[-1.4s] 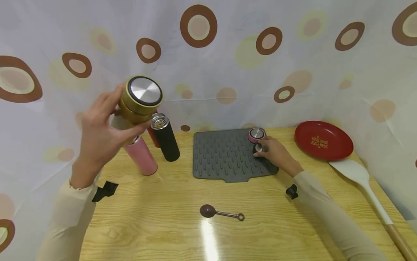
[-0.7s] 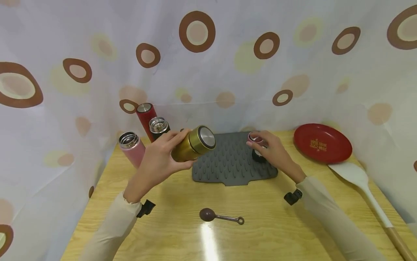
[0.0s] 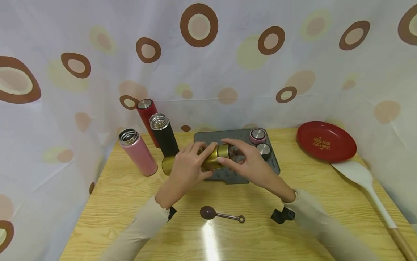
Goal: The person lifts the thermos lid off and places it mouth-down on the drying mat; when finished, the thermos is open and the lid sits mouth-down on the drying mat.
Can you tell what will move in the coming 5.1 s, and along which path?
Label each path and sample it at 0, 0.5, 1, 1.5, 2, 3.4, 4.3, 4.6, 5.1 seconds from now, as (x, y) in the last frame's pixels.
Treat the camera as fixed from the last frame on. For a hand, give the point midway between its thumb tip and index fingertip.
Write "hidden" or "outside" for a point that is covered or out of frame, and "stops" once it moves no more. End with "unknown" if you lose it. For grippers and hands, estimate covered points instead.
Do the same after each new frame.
right hand: (226, 150) (228, 150) (224, 151) (225, 151) (227, 149) (226, 148) (222, 153) (223, 156) (221, 164)

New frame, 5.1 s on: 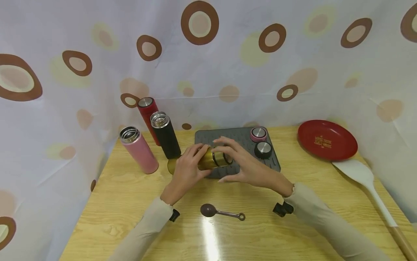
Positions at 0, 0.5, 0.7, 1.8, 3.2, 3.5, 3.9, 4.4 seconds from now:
gold thermos body: (193, 162) (195, 161) (194, 158) (182, 147) (171, 151) stops
gold thermos lid: (222, 157) (222, 155) (221, 153) (247, 133) (235, 134) stops
left hand: (216, 156) (218, 156) (217, 155) (195, 144) (177, 142) (175, 141) (168, 136) (144, 97)
right hand: (222, 162) (225, 158) (228, 160) (245, 132) (235, 135) stops

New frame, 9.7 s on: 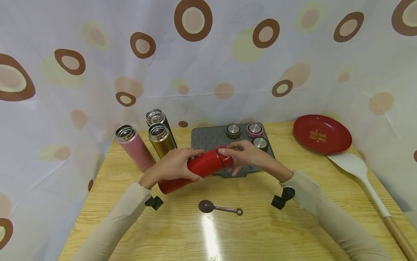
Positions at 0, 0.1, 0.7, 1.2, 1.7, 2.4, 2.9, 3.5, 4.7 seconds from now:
red thermos body: (191, 171) (190, 173) (192, 172) (190, 170) (190, 172) (190, 173) (189, 172) (193, 165) (193, 141)
red thermos lid: (225, 157) (224, 157) (227, 156) (224, 152) (224, 159) (226, 164) (225, 161) (226, 146) (240, 146)
left hand: (209, 164) (209, 165) (210, 165) (209, 162) (208, 166) (208, 168) (207, 166) (211, 157) (199, 133)
right hand: (227, 151) (226, 152) (228, 143) (227, 151) (227, 159) (224, 160) (223, 150) (228, 148) (239, 146)

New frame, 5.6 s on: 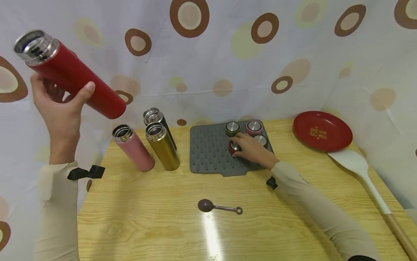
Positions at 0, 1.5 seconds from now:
red thermos body: (74, 75) (129, 125)
left hand: (86, 75) (131, 131)

